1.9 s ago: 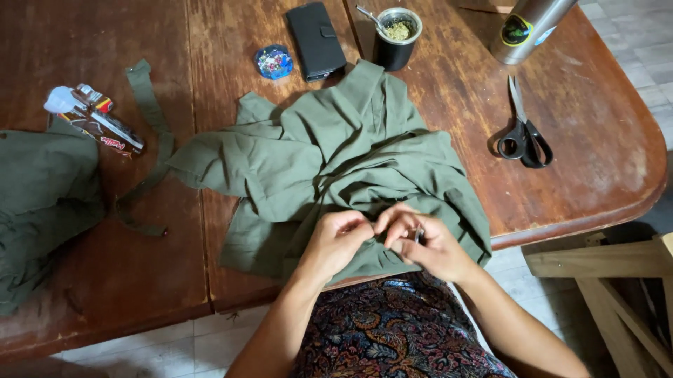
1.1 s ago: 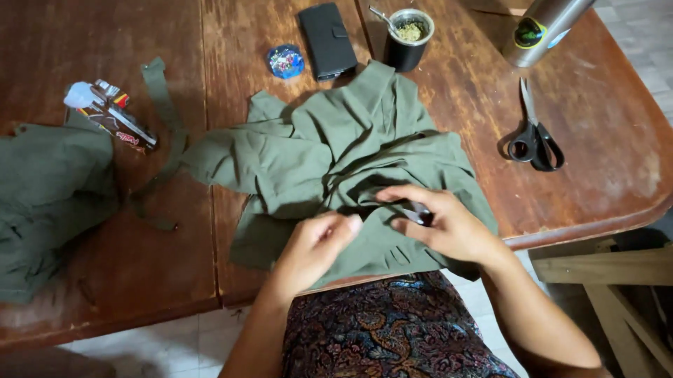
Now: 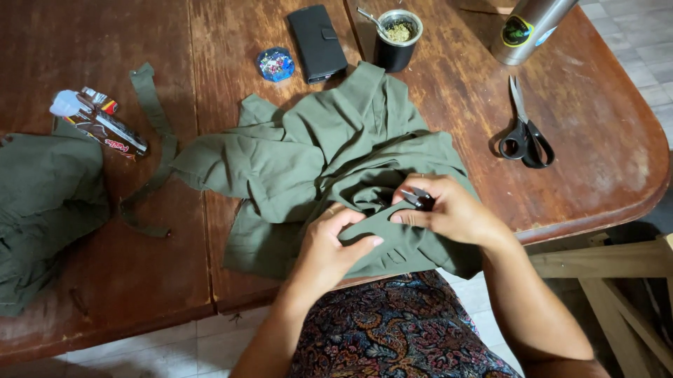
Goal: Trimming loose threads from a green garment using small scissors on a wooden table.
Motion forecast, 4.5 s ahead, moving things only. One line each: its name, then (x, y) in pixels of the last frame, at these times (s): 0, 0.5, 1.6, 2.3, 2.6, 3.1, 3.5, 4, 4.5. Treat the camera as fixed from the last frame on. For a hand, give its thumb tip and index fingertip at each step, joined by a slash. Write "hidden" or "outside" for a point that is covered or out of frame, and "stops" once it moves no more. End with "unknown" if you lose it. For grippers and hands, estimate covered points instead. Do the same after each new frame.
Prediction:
small thread snips: (417, 198) (427, 214) (415, 246) (423, 214) (408, 241) (396, 254) (398, 221) (437, 201) (452, 177)
left hand: (378, 241)/(368, 225) (375, 254)/(382, 255) (383, 256)/(383, 260) (383, 258)/(386, 260) (383, 258)/(387, 259) (378, 251)/(366, 238) (370, 257)/(367, 245) (350, 243)/(343, 236) (357, 256)/(345, 260)
right hand: (391, 221)/(398, 207) (424, 227)/(425, 229) (400, 256)/(404, 252) (406, 228)/(407, 219) (388, 252)/(377, 239) (381, 265)/(381, 269) (390, 239)/(387, 246) (416, 222)/(410, 197) (415, 181)/(420, 185)

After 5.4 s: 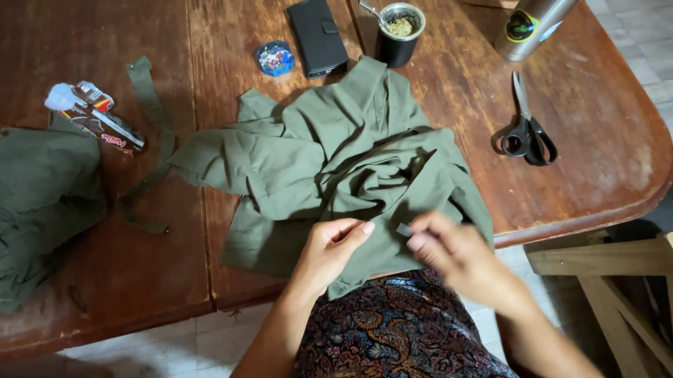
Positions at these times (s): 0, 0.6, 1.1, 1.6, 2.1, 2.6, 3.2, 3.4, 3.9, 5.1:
small thread snips: (411, 233) (400, 240) (399, 239) (400, 255) (404, 248) (407, 252) (405, 243) (404, 234) (390, 226) (403, 221)
left hand: (371, 227)/(376, 227) (373, 227)/(377, 227) (372, 227)/(378, 225) (373, 227)/(380, 226) (369, 226)/(366, 249) (376, 231)/(376, 245) (367, 232)/(372, 241) (350, 217)/(354, 222) (355, 244)/(354, 245) (364, 245)/(360, 233)
right hand: (415, 239)/(411, 233) (393, 249)/(399, 254) (392, 248)/(399, 254) (397, 259)/(392, 264) (370, 250)/(372, 229) (385, 252)/(384, 250) (384, 241)/(377, 249) (380, 240)/(372, 255) (382, 235)/(361, 214) (387, 232)/(371, 206)

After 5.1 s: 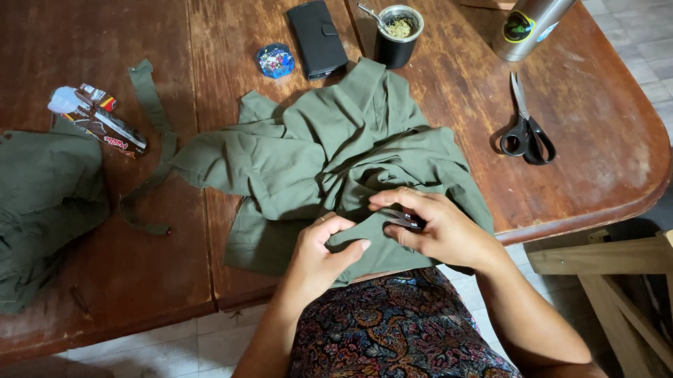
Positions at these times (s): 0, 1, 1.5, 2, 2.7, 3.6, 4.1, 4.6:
small thread snips: (403, 218) (417, 246) (418, 220) (424, 247) (422, 252) (425, 199) (405, 200) (414, 209)
left hand: (365, 243)/(361, 231) (380, 263)/(387, 268) (381, 262)/(388, 268) (382, 258)/(387, 261) (383, 240)/(378, 239) (387, 255)/(381, 247) (383, 245)/(387, 246) (367, 244)/(367, 234)
right hand: (387, 229)/(372, 204) (409, 257)/(411, 244) (416, 234)/(417, 211) (400, 247)/(392, 239) (400, 255)/(398, 266) (419, 204)/(420, 222) (393, 215)/(397, 226) (390, 217)/(377, 207)

